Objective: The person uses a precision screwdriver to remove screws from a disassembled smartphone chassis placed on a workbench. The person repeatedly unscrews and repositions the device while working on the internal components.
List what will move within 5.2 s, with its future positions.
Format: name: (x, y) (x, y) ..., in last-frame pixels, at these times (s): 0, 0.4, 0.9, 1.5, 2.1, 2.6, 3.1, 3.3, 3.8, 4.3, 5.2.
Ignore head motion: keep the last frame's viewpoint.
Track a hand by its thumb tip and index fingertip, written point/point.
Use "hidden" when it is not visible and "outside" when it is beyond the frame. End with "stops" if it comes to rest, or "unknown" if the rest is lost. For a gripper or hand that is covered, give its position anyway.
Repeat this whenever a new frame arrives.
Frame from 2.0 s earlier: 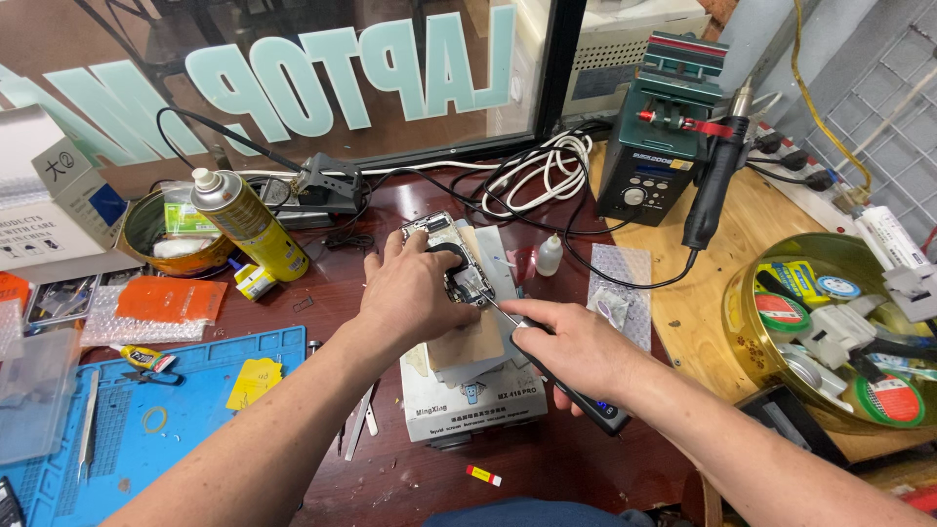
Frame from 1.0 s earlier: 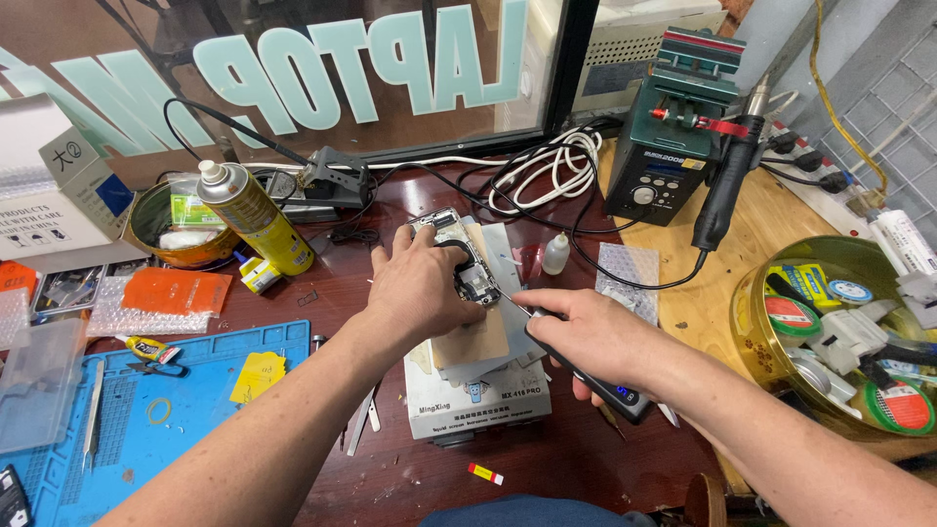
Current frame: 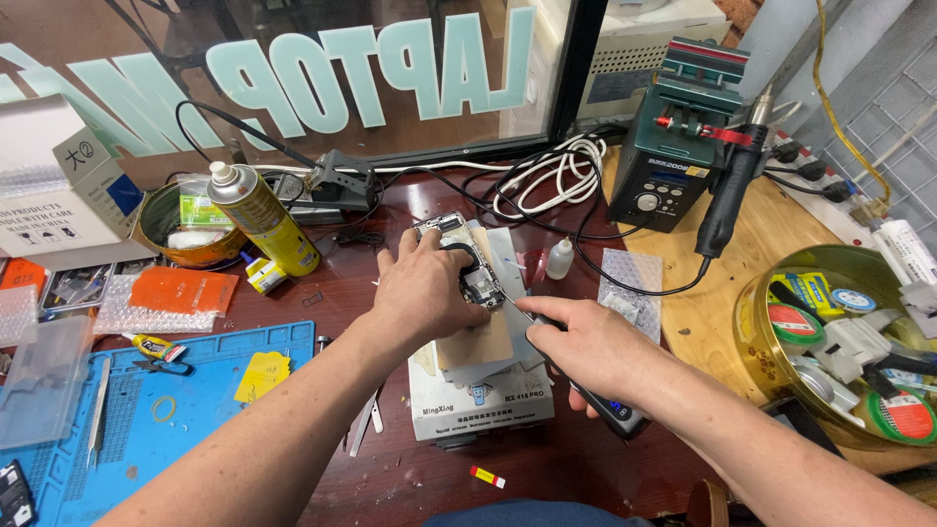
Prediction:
opened smartphone chassis: (463, 262) (462, 263) (463, 263) (462, 263) (461, 263) (462, 264) (462, 264) (463, 263) (463, 264) (461, 262) (465, 287)
black electric precision screwdriver: (594, 392) (593, 399) (589, 399) (560, 350) (556, 344) (551, 342) (560, 337) (559, 342) (555, 341) (587, 366) (531, 301)
left hand: (482, 326)/(465, 271) (482, 327)/(466, 271) (482, 327)/(467, 269) (482, 328)/(466, 270) (481, 327)/(466, 272) (481, 328)/(464, 273) (482, 329)/(466, 272) (484, 328)/(467, 271) (484, 327)/(467, 270) (481, 323)/(464, 274) (466, 270)/(471, 265)
right hand: (533, 333)/(518, 303) (529, 334)/(519, 305) (530, 340)/(521, 308) (525, 341)/(517, 307) (531, 340)/(525, 302) (524, 340)/(519, 303) (534, 340)/(520, 303) (531, 339)/(522, 296) (537, 340)/(526, 299) (536, 309)/(545, 288) (496, 279)/(506, 259)

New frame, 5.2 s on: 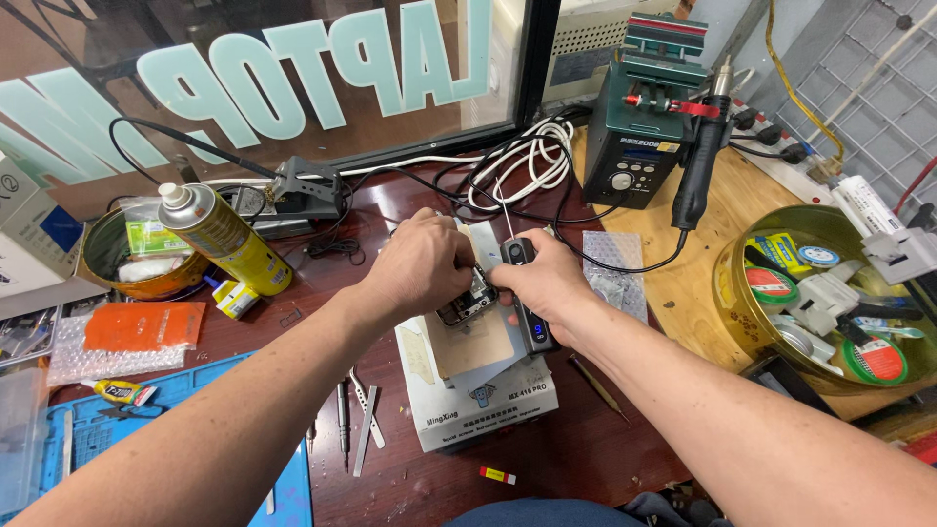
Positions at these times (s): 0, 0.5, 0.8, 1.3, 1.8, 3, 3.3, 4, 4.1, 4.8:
right hand: (491, 278)/(498, 256) (478, 274)/(487, 250) (480, 275)/(487, 247) (478, 274)/(487, 248) (473, 275)/(486, 251) (478, 276)/(489, 250) (478, 276)/(489, 250) (478, 274)/(487, 252) (480, 271)/(484, 244) (480, 268)/(487, 239)

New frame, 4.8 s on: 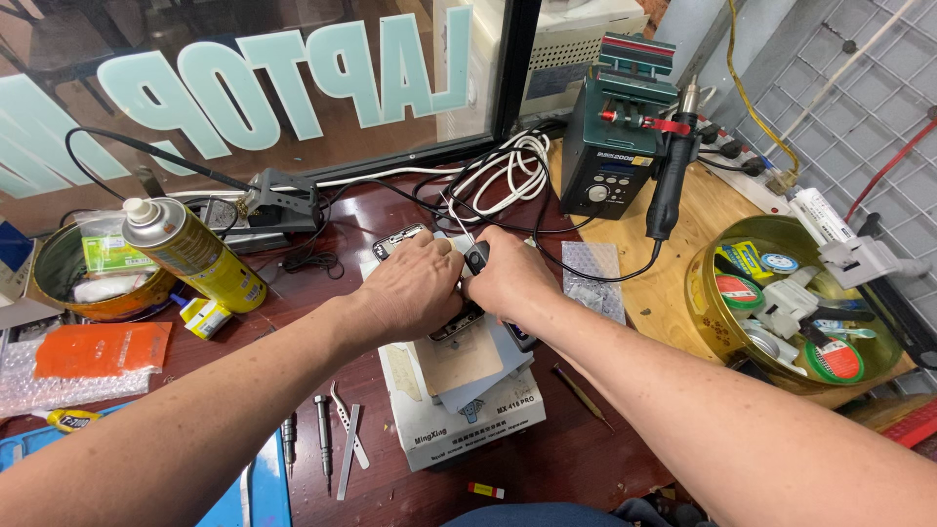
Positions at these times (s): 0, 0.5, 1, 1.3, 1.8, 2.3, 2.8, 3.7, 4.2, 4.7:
opened smartphone chassis: (455, 313) (432, 283) (437, 290) (433, 292) (430, 295) (420, 291) (448, 295) stops
black electric precision screwdriver: (502, 303) (513, 304) (538, 297) (522, 301) (518, 311) (510, 326) (588, 381) (584, 387) (585, 375) (592, 390)
left hand: (452, 296)/(442, 277) (367, 271)/(356, 274) (346, 337)/(350, 306) (395, 322)/(405, 325) (393, 328)/(406, 319) (387, 320)/(394, 306) (394, 293)/(403, 286) (449, 347)/(403, 301) stops
right hand: (469, 284)/(475, 254) (468, 289)/(475, 266) (493, 273)/(500, 253) (473, 284)/(479, 268) (465, 291)/(468, 281) (454, 305)/(458, 289) (524, 334)/(507, 302) (510, 357)/(493, 339) (504, 341)/(490, 335) (513, 359)/(487, 336)

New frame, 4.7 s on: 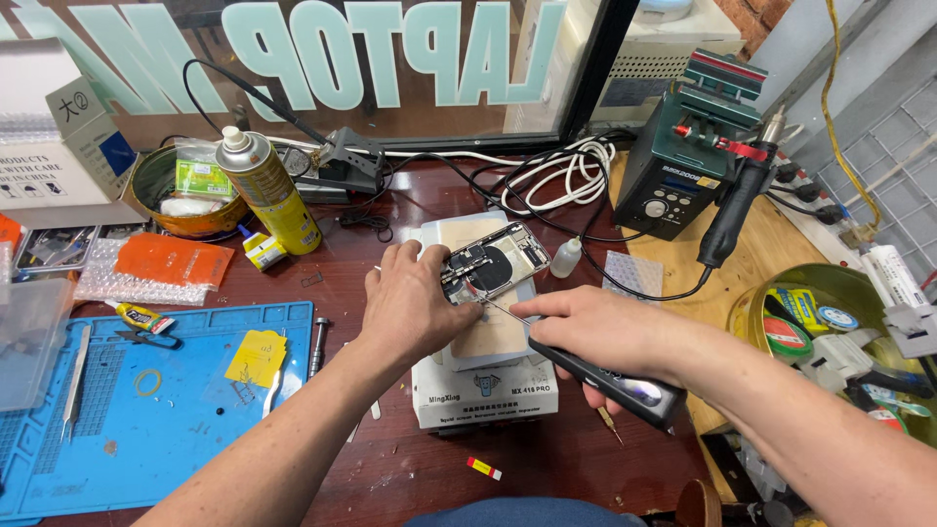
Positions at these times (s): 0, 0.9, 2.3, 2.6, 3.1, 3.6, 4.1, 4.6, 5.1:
opened smartphone chassis: (490, 263) (476, 264) (456, 270) (456, 271) (458, 269) (458, 272) (460, 272) (462, 272) (468, 270)
black electric precision screwdriver: (603, 378) (520, 268) (485, 263) (486, 264) (487, 261) (489, 261) (494, 263) (500, 264) (510, 256)
right hand: (534, 331)/(513, 309) (498, 289)/(511, 275) (478, 282)/(474, 262) (478, 284)/(475, 264) (473, 281)/(476, 258) (478, 279)/(477, 258) (478, 281)/(481, 262) (482, 282)/(485, 266) (486, 271)/(491, 257)

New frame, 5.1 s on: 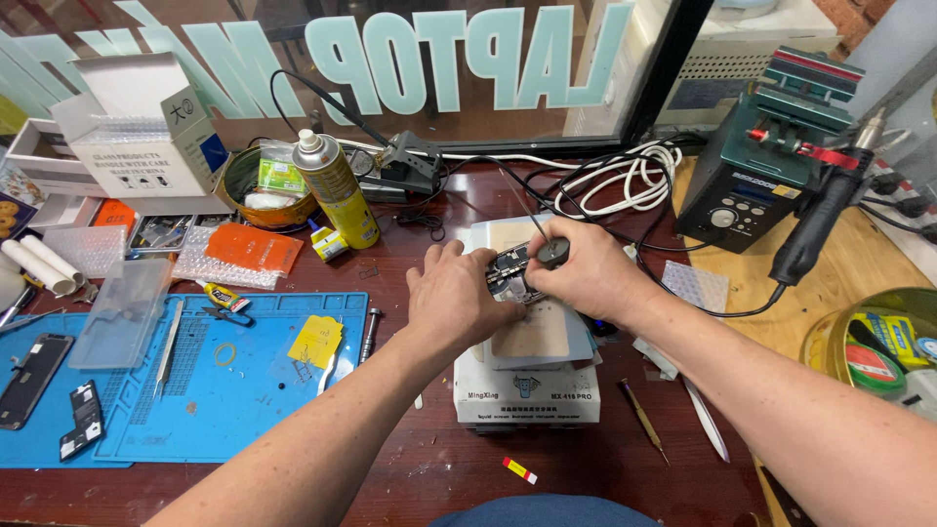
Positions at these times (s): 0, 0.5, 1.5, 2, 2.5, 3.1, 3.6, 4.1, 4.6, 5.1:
opened smartphone chassis: (512, 269) (505, 270) (510, 270) (519, 267) (528, 270) (533, 263) (565, 272) stops
black electric precision screwdriver: (556, 258) (532, 264) (548, 270) (575, 288) (589, 270) (635, 295) (601, 364) (596, 396) (563, 421) (591, 457)
small white adhesive strip: hidden hidden hidden (522, 291) (531, 262) (525, 305) (519, 347) (405, 316) (418, 274) (418, 274)
left hand: (523, 317)/(494, 260) (521, 314)/(496, 262) (522, 312)/(494, 258) (522, 317)/(492, 260) (522, 319)/(492, 263) (541, 306)/(503, 238) (513, 352)/(519, 357) (398, 320)/(402, 315) (407, 263)/(406, 260) (400, 272)/(402, 271)
right hand: (531, 272)/(537, 258) (520, 281)/(521, 262) (526, 283)/(531, 267) (530, 277)/(540, 260) (541, 237)/(556, 210) (577, 255)/(588, 233) (531, 357)/(535, 330) (517, 355)/(533, 341) (502, 349)/(524, 343) (549, 362)/(580, 314)

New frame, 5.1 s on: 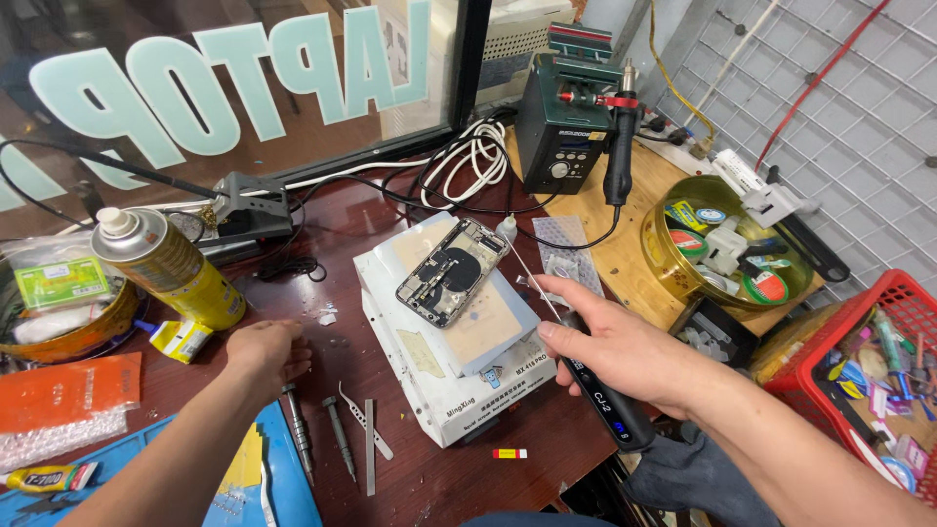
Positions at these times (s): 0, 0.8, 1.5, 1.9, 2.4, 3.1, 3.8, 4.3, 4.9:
opened smartphone chassis: (452, 272) (465, 277) (461, 273) (461, 273) (461, 275) (462, 272) (461, 275) (472, 279) (472, 279)
black electric precision screwdriver: (600, 389) (609, 347) (598, 330) (602, 360) (593, 372) (584, 386) (604, 330) (612, 367) (606, 350)
left hand: (299, 328)/(300, 326) (473, 327)/(398, 272) (466, 322)/(417, 293) (468, 320)/(416, 295) (466, 320)/(416, 296) (464, 320)/(418, 298) (469, 325)/(400, 274) (403, 385)/(409, 368) (256, 339)/(259, 345)
right hand: (536, 331)/(528, 282) (539, 334)/(502, 305) (528, 323)/(494, 303) (532, 353)/(486, 315) (527, 354)/(485, 314) (524, 358)/(486, 313) (538, 304)/(487, 263) (542, 389)/(454, 350) (515, 337)/(473, 289)

